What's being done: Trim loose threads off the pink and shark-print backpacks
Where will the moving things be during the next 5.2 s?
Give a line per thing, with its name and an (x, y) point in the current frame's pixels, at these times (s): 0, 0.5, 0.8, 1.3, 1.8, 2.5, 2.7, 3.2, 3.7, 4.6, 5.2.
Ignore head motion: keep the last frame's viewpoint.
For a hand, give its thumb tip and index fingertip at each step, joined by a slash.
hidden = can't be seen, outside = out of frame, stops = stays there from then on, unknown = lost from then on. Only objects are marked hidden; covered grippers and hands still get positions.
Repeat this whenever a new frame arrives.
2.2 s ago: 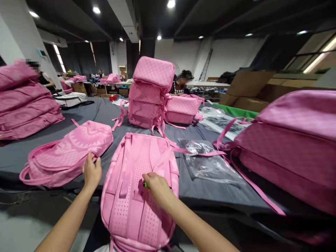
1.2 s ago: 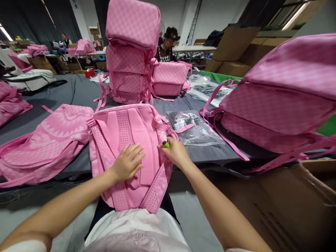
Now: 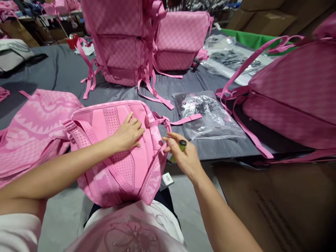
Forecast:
pink backpack with padded back: (120, 154) (114, 150) (114, 149) (112, 145) (111, 145) (112, 143) (113, 143) (113, 149) (92, 169) (132, 191) (136, 176)
green marker pen: (182, 145) (169, 142) (165, 146) (160, 144) (160, 142) (161, 141) (161, 142) (161, 145) (170, 173) (139, 163) (142, 170)
left hand: (140, 144)/(140, 133) (145, 146)/(142, 143) (145, 146)/(142, 145) (144, 145)/(142, 145) (143, 144)/(142, 145) (144, 144)/(142, 144) (144, 144)/(142, 144) (144, 145)/(141, 145) (129, 160)/(124, 166) (114, 137)/(116, 126) (129, 140)/(135, 109)
right hand: (168, 138)/(165, 134) (157, 138)/(159, 140) (155, 141)/(156, 144) (149, 141)/(151, 143) (148, 140)/(150, 144) (149, 141)/(151, 143) (149, 140)/(151, 143) (149, 143)/(151, 146) (151, 166)/(150, 162) (135, 157)/(125, 147) (136, 161)/(131, 154)

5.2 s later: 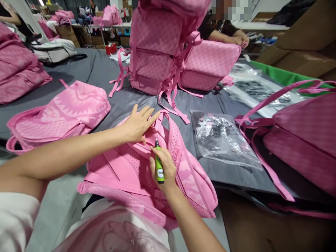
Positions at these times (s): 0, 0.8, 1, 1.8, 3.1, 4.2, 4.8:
pink backpack with padded back: (147, 172) (148, 167) (146, 167) (143, 161) (144, 156) stops
green marker pen: (159, 165) (161, 134) (163, 126) (163, 138) (161, 142) (157, 141) (156, 141)
left hand: (147, 139)/(161, 113) (151, 134)/(158, 116) (151, 130)/(158, 119) (152, 128)/(159, 117) (150, 125)/(159, 117) stops
right hand: (153, 157)/(152, 148) (156, 133)/(161, 123) (159, 131)/(160, 122) (157, 138)/(154, 136) (158, 143)/(152, 143) (153, 138)/(150, 137) (154, 140)/(149, 137)

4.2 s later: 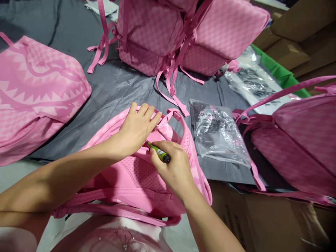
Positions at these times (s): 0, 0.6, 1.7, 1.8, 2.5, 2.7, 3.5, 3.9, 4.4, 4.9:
pink backpack with padded back: (136, 172) (136, 170) (141, 172) (143, 174) (149, 182) (152, 181) (157, 180) (159, 177) (156, 175) (156, 172)
green marker pen: (159, 152) (156, 151) (159, 151) (161, 154) (152, 161) (150, 154) (147, 150) (146, 151) (136, 143) (138, 142)
left hand: (148, 125)/(159, 113) (147, 125)/(159, 112) (147, 129)/(161, 112) (140, 134)/(156, 111) (129, 130)/(150, 107) (129, 129)/(150, 105) (124, 131)/(146, 102) (122, 128)/(139, 96) (121, 127)/(138, 100) (121, 126)/(137, 100)
right hand: (152, 148)/(147, 146) (154, 150)/(146, 145) (155, 152)/(145, 146) (155, 153)/(146, 147) (147, 162)/(139, 151) (146, 155)/(139, 146) (142, 150)/(138, 139) (141, 150)/(136, 139) (132, 145)/(127, 134) (132, 139)/(128, 131)

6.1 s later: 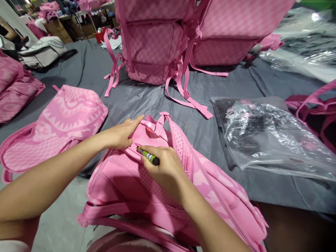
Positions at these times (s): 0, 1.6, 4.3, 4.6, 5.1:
pink backpack with padded back: (168, 188) (164, 190) (146, 173) (145, 173) (154, 194)
green marker pen: (148, 155) (142, 152) hidden hidden outside
left hand: (130, 140)/(142, 116) (131, 139)/(141, 116) (134, 137)/(138, 115) (132, 137)/(137, 115) (198, 197)/(196, 168)
right hand: (142, 155)/(135, 149) (137, 155)/(131, 147) (268, 163)/(256, 155) (315, 185)/(299, 171) (298, 232)/(285, 218)

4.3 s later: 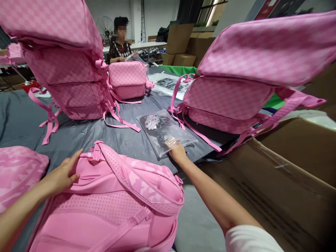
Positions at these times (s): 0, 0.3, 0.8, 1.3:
pink backpack with padded back: (110, 203) (110, 204) (112, 215) (112, 215)
green marker pen: hidden hidden (162, 171) (119, 181)
small black card tag: hidden hidden (145, 187) (98, 183)
left hand: (79, 172)/(80, 151) (78, 172)/(79, 151) (110, 188)/(111, 171) (82, 204)/(85, 192)
right hand: (170, 148)/(165, 145) (183, 149)/(178, 146) (143, 176)/(145, 173) (105, 183)/(105, 186)

